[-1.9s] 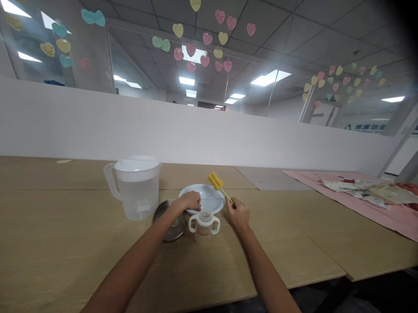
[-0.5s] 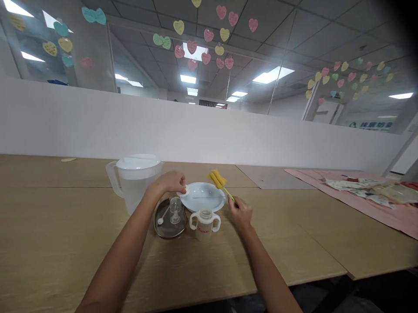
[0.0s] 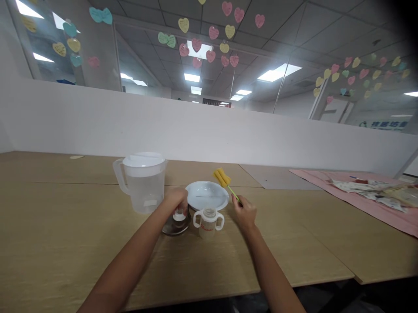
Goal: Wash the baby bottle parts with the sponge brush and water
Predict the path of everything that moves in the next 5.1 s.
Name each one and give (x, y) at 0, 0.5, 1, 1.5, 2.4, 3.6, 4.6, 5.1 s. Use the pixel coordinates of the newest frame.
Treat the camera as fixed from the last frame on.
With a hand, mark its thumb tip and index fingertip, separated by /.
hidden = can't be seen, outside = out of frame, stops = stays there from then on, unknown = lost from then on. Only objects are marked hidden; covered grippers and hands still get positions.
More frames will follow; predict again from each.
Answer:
yellow sponge brush with green handle: (228, 186) (230, 186) (241, 181) (224, 185) (221, 189) (231, 198) stops
baby bottle with white handles: (208, 223) (208, 223) (213, 185) (197, 177) (204, 185) (211, 183) (215, 222) (215, 222)
left hand: (185, 217)/(184, 209) (212, 224)/(215, 208) (215, 190)/(216, 174) (202, 180)/(205, 168) (205, 187)/(211, 182) (218, 185)/(210, 160) (185, 191)/(185, 192) unknown
right hand: (234, 197)/(235, 201) (233, 197)/(235, 201) (241, 196)/(239, 195) (237, 198)/(232, 191) (235, 198)/(228, 193) (238, 208)/(236, 208) (232, 198)/(229, 199) (232, 198)/(230, 201)

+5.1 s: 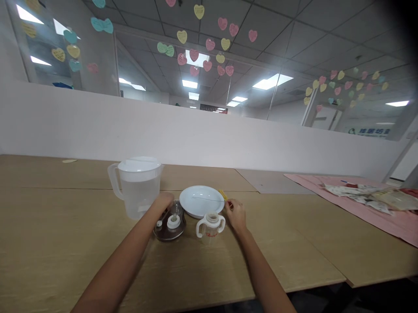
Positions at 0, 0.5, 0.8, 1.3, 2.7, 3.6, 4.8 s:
clear nipple with weighted straw: (163, 211) (163, 207) (179, 188) (199, 189) (204, 193) stops
right hand: (228, 202)/(225, 205) (229, 202)/(226, 204) (235, 200)/(232, 201) (242, 196)/(242, 198) (240, 195)/(239, 197) (234, 196)/(233, 200) (253, 199)/(253, 204)

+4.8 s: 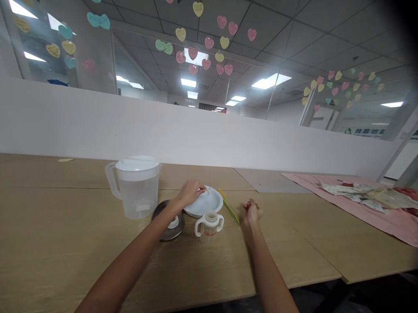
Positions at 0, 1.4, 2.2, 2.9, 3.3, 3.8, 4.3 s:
white bottle collar ring: (173, 223) (173, 223) (173, 223) (185, 195) (214, 197) (217, 201) (217, 201)
clear nipple with weighted straw: (206, 192) (216, 190) (210, 217) stops
left hand: (205, 190)/(206, 191) (216, 190)/(219, 194) (175, 213)/(175, 210) (184, 189)/(187, 190) (212, 191)/(215, 190) (220, 195)/(221, 194) (216, 198)/(222, 195)
right hand: (252, 198)/(251, 203) (227, 201)/(226, 203) (225, 202)/(224, 205) (224, 201)/(223, 204) (224, 202)/(221, 192) (222, 201)/(221, 199) (220, 202)/(221, 201)

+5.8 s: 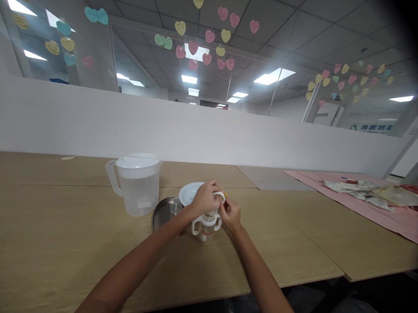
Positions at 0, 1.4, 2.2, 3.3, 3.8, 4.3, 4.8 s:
white bottle collar ring: (219, 197) (224, 199) (222, 198) (226, 207) (225, 198) (213, 200) (211, 213)
left hand: (216, 196)/(224, 196) (220, 197)/(228, 198) (219, 194)/(229, 194) (227, 204)/(234, 205) (226, 193)/(230, 192) (210, 200)/(218, 198) (214, 225)/(216, 210)
right hand: (220, 202)/(221, 209) (226, 200)/(224, 196) (229, 201)/(226, 193) (227, 202)/(226, 203) (231, 199)/(232, 191) (231, 198)/(229, 194) (227, 202)/(223, 201)

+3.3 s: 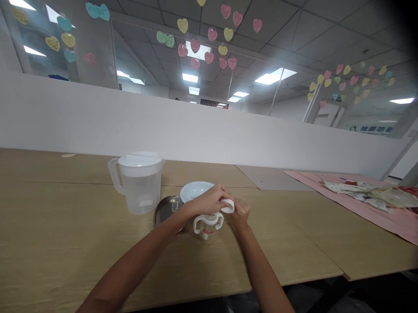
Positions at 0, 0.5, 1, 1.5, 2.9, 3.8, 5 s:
white bottle collar ring: (227, 206) (227, 197) (214, 199) (212, 212) (208, 211) stops
clear nipple with weighted straw: (209, 217) (209, 217) (209, 217) hidden hidden (209, 206) (209, 206)
left hand: (229, 204)/(236, 204) (228, 192)/(232, 191) (212, 199)/(220, 197) (216, 224)/(217, 209) (214, 214)/(205, 212) (207, 215)/(204, 205) (208, 215)/(203, 200)
right hand: (228, 202)/(227, 202) (232, 198)/(233, 191) (232, 197)/(230, 194) (229, 201)/(224, 201) (218, 208)/(215, 218) stops

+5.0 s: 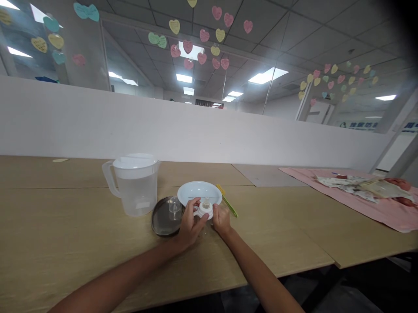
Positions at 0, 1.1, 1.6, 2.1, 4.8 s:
clear dome bottle cap: (174, 205) (174, 205) (173, 202) (203, 199) (206, 200)
left hand: (205, 214)/(200, 199) (199, 210)/(195, 194) (175, 203)/(172, 194) (201, 204)/(201, 192) (187, 243)/(188, 242)
right hand: (214, 208)/(212, 216) (214, 207)/(212, 217) (214, 207)/(213, 217) (215, 206)/(212, 216) (220, 245)/(218, 255)

